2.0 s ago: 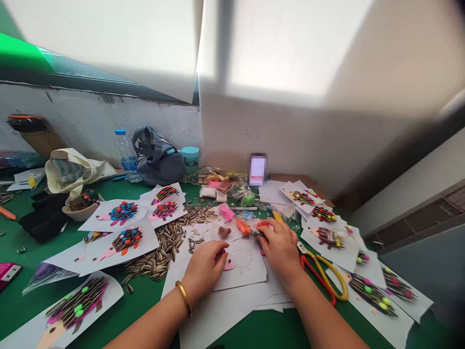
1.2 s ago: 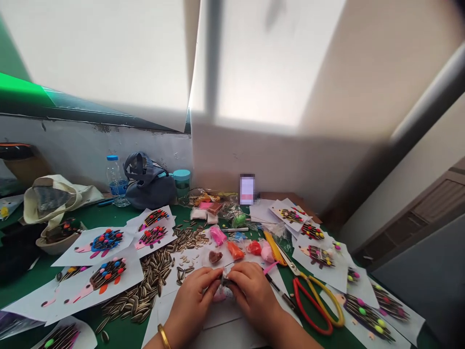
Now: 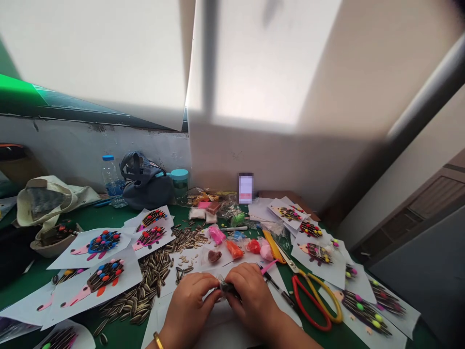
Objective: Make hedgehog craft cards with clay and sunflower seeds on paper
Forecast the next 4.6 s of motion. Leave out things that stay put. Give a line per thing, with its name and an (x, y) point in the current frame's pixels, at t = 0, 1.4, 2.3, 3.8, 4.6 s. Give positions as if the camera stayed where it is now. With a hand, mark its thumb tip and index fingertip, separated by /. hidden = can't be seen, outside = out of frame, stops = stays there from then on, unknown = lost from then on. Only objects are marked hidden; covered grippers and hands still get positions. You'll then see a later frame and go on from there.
small plastic bag of black clay: (227, 288) hidden (255, 261) stops
small plastic bag of brown clay: (214, 257) (214, 257) (225, 283) (223, 289) (221, 288)
left hand: (220, 289)/(220, 288) (206, 268)/(216, 258) (223, 285)/(227, 280) (220, 285)/(223, 289) (221, 284)/(221, 289)
right hand: (229, 290)/(227, 288) (234, 275)/(231, 252) (227, 286)/(226, 277) (231, 288)/(224, 285) (231, 288)/(223, 282)

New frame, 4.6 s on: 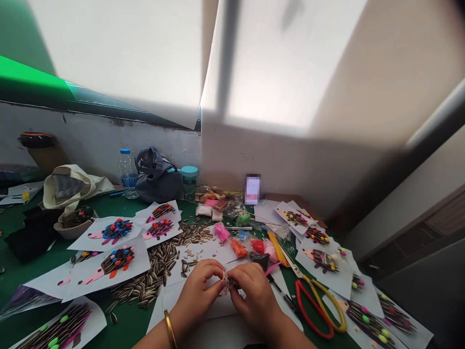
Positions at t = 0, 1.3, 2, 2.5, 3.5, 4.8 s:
small plastic bag of brown clay: (227, 281) (228, 282) (227, 281) (228, 280) (237, 263) (230, 257)
left hand: (225, 279)/(224, 283) (225, 278)/(224, 283) (224, 279)/(221, 283) (225, 279)/(222, 284) (218, 266)/(219, 264) (228, 278)/(223, 287)
right hand: (235, 284)/(227, 276) (236, 284)/(228, 277) (235, 283)/(228, 275) (236, 283)/(228, 274) (242, 269)/(234, 254) (238, 284)/(226, 276)

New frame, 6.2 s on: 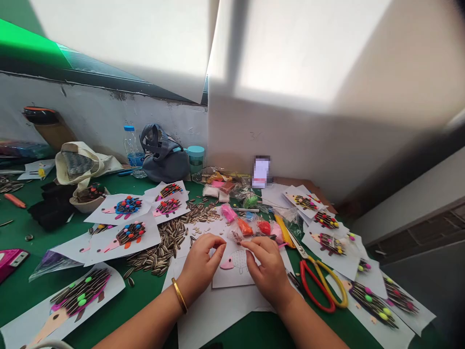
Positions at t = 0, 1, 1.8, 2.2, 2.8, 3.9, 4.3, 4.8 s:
small plastic bag of brown clay: (238, 238) (234, 247) (235, 253) (236, 254) (235, 252) (236, 252) (243, 239) (239, 242)
left hand: (225, 245)/(225, 248) (227, 248)/(230, 245) (225, 248)/(226, 251) (227, 247)/(230, 245) (224, 245)/(230, 242) (227, 250)/(229, 246) (222, 242)/(226, 235) (225, 243)/(227, 242)
right hand: (251, 250)/(242, 242) (244, 251)/(237, 246) (242, 253)/(239, 255) (240, 254)/(238, 256) (241, 253)/(238, 253) (240, 253)/(239, 255) (248, 244)/(244, 236) (246, 245)/(242, 232)

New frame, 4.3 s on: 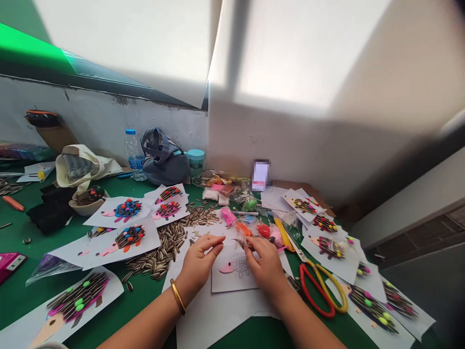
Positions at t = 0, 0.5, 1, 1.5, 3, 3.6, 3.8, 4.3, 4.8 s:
small plastic bag of brown clay: (243, 242) (239, 245) (237, 235) stops
left hand: (222, 245)/(226, 238) (225, 247)/(227, 245) (228, 249)/(227, 255) (231, 252)/(227, 257) (224, 248)/(226, 246) (216, 256)/(219, 256) (216, 261)/(219, 261) stops
right hand: (248, 248)/(244, 239) (246, 249)/(242, 236) (244, 259)/(235, 249) (243, 260)/(235, 253) (247, 263)/(234, 249) (246, 264)/(233, 253) stops

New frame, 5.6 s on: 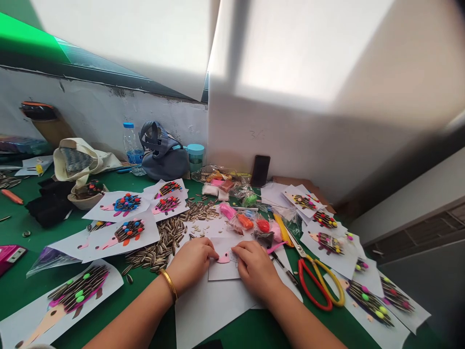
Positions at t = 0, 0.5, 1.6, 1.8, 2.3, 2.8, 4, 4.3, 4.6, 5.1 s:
small plastic bag of brown clay: (236, 229) (236, 229) (236, 229) (236, 229) (228, 229) (230, 246) (233, 249) (230, 249) (229, 250) (233, 253)
left hand: (207, 257)/(221, 260) (209, 255)/(222, 256) (211, 250)/(220, 246) (213, 239)/(215, 232) (214, 240)/(216, 230) (221, 245)/(224, 241) (227, 255)/(233, 247) (225, 250)/(233, 249) (227, 254)/(236, 251) (226, 254)/(234, 251)
right hand: (243, 259)/(231, 250) (243, 260)/(229, 252) (240, 248)/(235, 235) (243, 248)/(235, 236) (233, 248)/(229, 236) (235, 259)/(236, 248) (237, 256)/(238, 253) (236, 257)/(232, 258) (236, 259)/(232, 259) (236, 261)/(234, 244)

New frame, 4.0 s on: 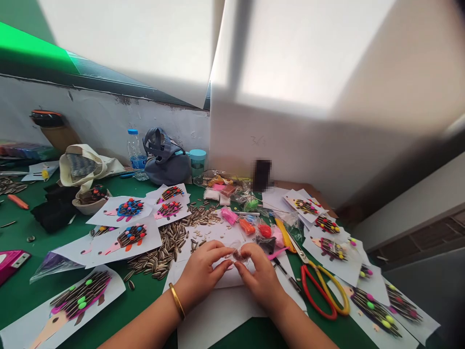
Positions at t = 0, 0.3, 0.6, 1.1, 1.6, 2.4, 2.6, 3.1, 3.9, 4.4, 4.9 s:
small plastic bag of brown clay: (238, 256) (234, 257) (234, 257) (238, 260) (235, 262) (235, 260) (235, 260) (236, 257) (242, 262) stops
left hand: (229, 261)/(235, 252) (227, 256)/(236, 255) (229, 260)/(238, 257) (228, 260)/(236, 257) (231, 263)/(234, 264) (232, 264)/(234, 261) (229, 260)/(229, 263) (231, 262)/(233, 263) stops
right hand: (239, 263)/(240, 259) (239, 263)/(235, 265) (238, 265)/(234, 265) (238, 267)/(236, 250) (239, 264)/(237, 261) (237, 265)/(235, 263) (241, 261)/(236, 254) (244, 259)/(239, 252) (241, 265)/(239, 262) stops

